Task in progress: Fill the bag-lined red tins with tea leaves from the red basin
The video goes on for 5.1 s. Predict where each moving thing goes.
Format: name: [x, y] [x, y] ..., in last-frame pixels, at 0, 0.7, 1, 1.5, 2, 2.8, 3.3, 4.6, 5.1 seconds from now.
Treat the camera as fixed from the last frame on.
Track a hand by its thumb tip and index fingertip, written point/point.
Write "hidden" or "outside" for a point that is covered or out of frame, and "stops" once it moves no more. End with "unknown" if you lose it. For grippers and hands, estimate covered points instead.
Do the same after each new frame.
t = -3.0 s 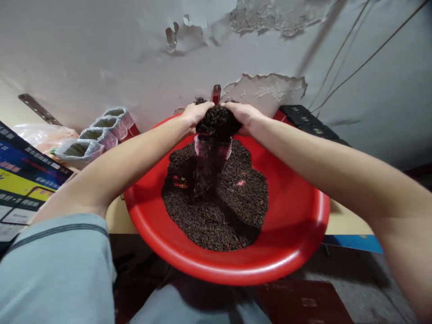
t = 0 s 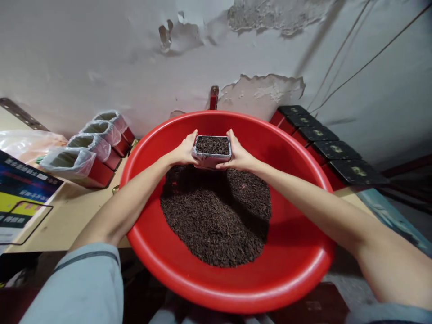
left hand: [204, 164]/[205, 132] [208, 161]/[216, 148] [211, 152]/[215, 140] [184, 147]/[183, 146] [193, 139]/[197, 153] [188, 157]/[182, 158] [220, 198]/[212, 195] [212, 131]/[215, 130] [226, 132]/[226, 132]
right hand: [214, 167]/[226, 125] [217, 162]/[206, 151] [224, 151]/[216, 148] [206, 207]/[203, 203] [204, 153]/[200, 155] [228, 173]/[234, 172] [223, 197]/[221, 195] [218, 133]/[217, 131] [224, 129]/[223, 129]

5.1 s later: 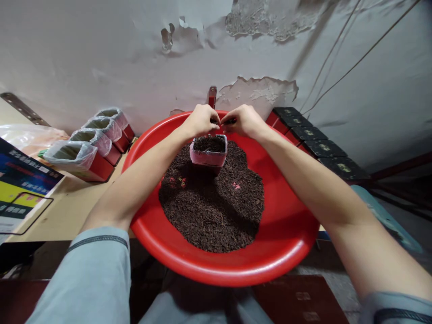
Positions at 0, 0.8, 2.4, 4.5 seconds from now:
bag-lined red tin: [209, 153] [210, 156] [208, 150] [205, 164]
left hand: [221, 130]/[221, 130] [203, 159]/[205, 142] [195, 134]/[192, 144] [202, 169]/[207, 146]
right hand: [220, 127]/[219, 127] [216, 160]/[209, 150] unknown

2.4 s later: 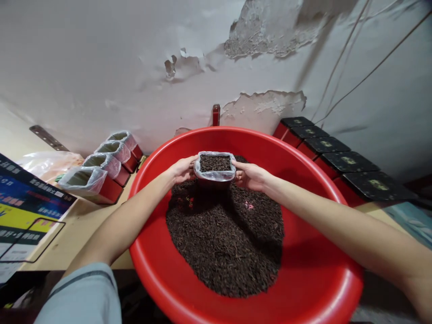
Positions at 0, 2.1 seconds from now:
bag-lined red tin: [215, 171] [213, 187]
left hand: [201, 155]/[198, 165] [211, 192]/[214, 165]

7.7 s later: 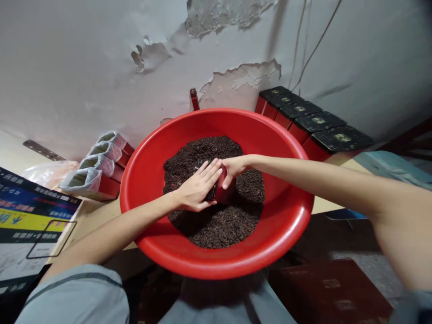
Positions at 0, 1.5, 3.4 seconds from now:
bag-lined red tin: [221, 186] [209, 161] [337, 182]
black tin lid with gold emblem: [206, 184] [188, 176] [366, 162]
left hand: [216, 203]/[224, 169] [223, 217]/[213, 177] [377, 183]/[372, 144]
right hand: [222, 191]/[212, 182] [210, 184]/[195, 166] [386, 181]/[377, 172]

